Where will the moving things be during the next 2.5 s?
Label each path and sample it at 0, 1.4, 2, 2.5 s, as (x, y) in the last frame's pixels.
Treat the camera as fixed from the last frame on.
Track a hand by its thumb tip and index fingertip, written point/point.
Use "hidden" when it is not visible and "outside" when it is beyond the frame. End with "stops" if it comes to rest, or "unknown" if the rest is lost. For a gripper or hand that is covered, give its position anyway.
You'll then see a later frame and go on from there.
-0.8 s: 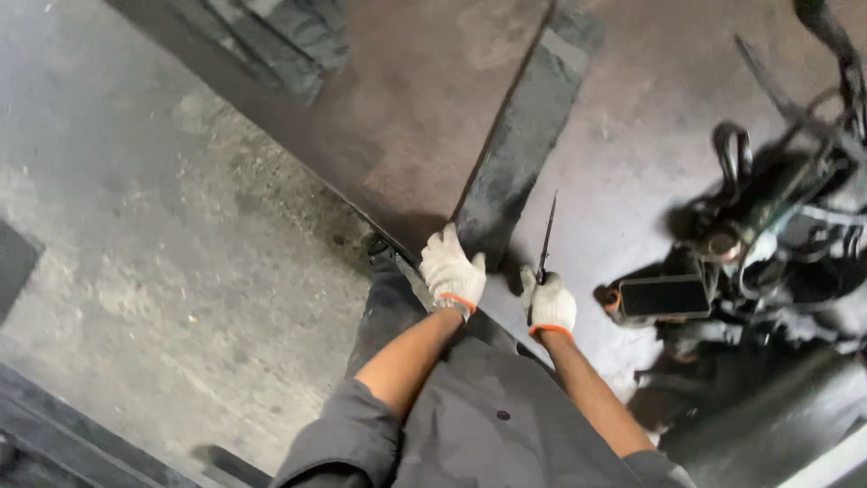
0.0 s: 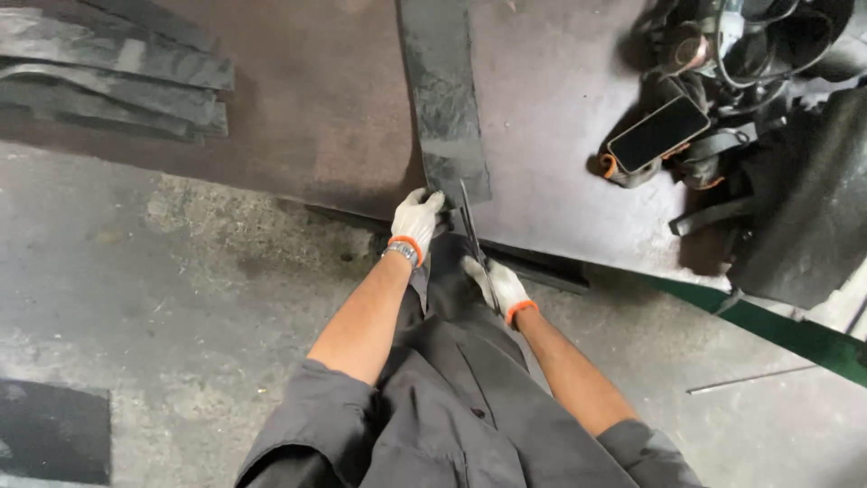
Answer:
long dark rubber strip: (442, 88) (451, 74) (452, 78) (455, 71)
large metal scissors: (474, 241) (467, 226) (465, 224) (459, 217)
left hand: (439, 195)/(440, 191) (445, 195)/(425, 161) (425, 170)/(417, 160) (450, 177)/(423, 143)
right hand: (466, 263)/(474, 266) (457, 239)/(469, 252) (456, 238)/(467, 250) (453, 245)/(457, 249)

